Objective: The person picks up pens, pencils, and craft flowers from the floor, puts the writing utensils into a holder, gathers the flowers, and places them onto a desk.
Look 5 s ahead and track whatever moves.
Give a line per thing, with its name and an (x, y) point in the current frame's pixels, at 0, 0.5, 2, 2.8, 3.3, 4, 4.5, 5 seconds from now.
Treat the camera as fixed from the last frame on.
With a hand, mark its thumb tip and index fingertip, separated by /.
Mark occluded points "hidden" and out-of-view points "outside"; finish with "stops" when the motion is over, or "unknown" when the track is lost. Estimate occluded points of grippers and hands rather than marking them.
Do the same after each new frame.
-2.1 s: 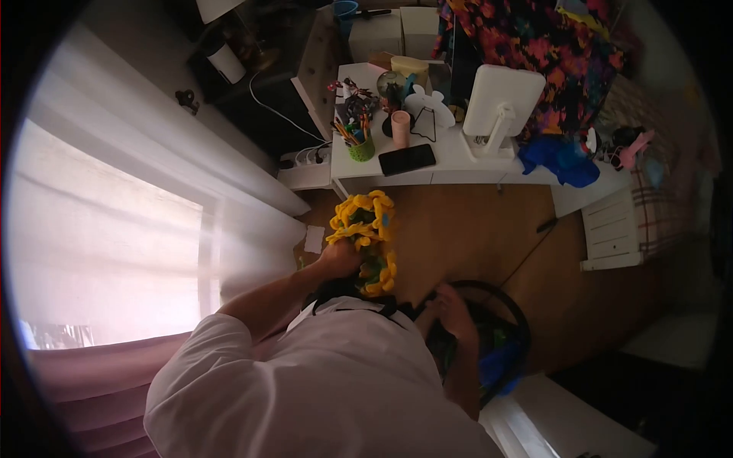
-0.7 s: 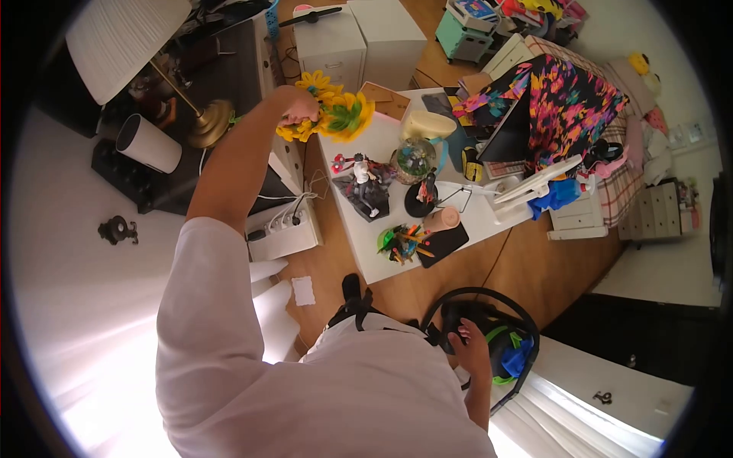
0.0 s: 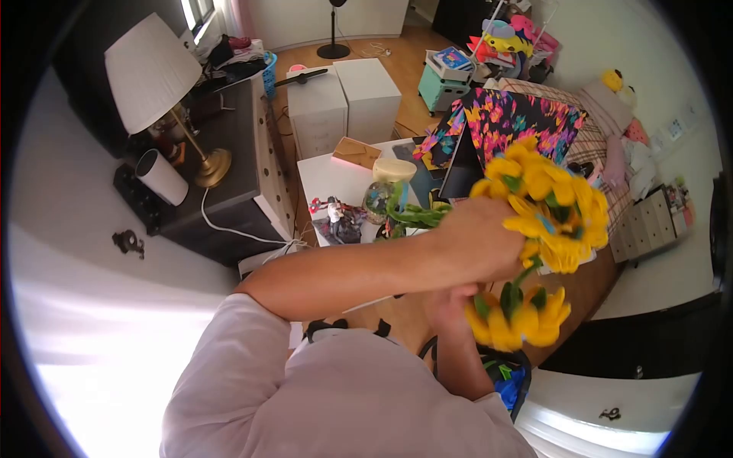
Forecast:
bunch of yellow craft flowers: (529, 235) (540, 325) (494, 370) (491, 342) (488, 340) (498, 307) (502, 330) (506, 342)
pink picture frame with wooden back: (356, 152) (356, 152) (362, 155) (341, 140) (338, 160) stops
left hand: (506, 254)/(505, 242) (515, 337)/(510, 332) (359, 158)/(361, 147) (336, 154)/(329, 140) (339, 175)/(330, 158) (336, 179)/(337, 158) (454, 352)/(465, 321) (474, 381)/(481, 355)
right hand: (453, 278)/(454, 252) (533, 333)/(526, 312) (499, 366)/(491, 363) (492, 338)/(485, 336) (488, 336)/(481, 336) (478, 302)/(477, 301) (480, 347)/(483, 333) (477, 360)/(474, 340)

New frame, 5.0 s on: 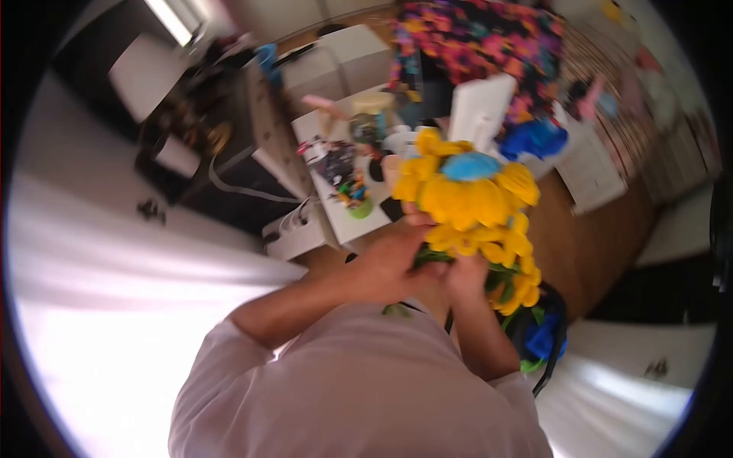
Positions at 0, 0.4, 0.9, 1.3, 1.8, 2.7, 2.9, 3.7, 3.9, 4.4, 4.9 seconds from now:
bunch of yellow craft flowers: (472, 218) (465, 209) (431, 213) (397, 180) (285, 97) (364, 58) (382, 72) (390, 95) (388, 96) (379, 92) (380, 82)
left hand: (437, 270)/(441, 235) (428, 266)/(425, 232) (428, 272)/(423, 234) (402, 226)/(389, 205) (280, 110)/(273, 130) (370, 63)/(360, 75) (388, 77)/(380, 88) (372, 113)/(371, 111) (368, 113)/(367, 112) (360, 107)/(356, 104) (374, 75)/(370, 70)
right hand: (436, 242)/(430, 218) (477, 232)/(454, 211) (450, 223)/(421, 211) (404, 198)/(379, 186) (422, 231)/(402, 219) (410, 281)/(414, 283) (401, 291)/(404, 295) (389, 278)/(394, 279) (381, 256)/(389, 260) (351, 222)/(362, 227) (341, 219)/(352, 221)

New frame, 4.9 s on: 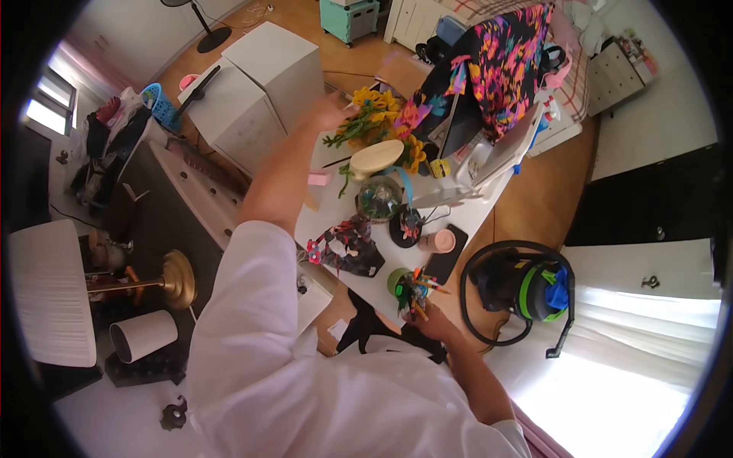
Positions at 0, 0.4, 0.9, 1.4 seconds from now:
bunch of yellow craft flowers: (374, 121) (384, 125) (383, 139) (383, 139)
colorful floral cloth: (493, 66) (493, 66) (486, 79) (475, 97)
left hand: (359, 109)/(339, 98) (376, 122)/(364, 105) (383, 118)/(368, 115) (350, 115)/(340, 100)
right hand: (406, 316)/(411, 307) (411, 312)/(409, 307) (408, 308)/(408, 303) (408, 297)/(412, 297)

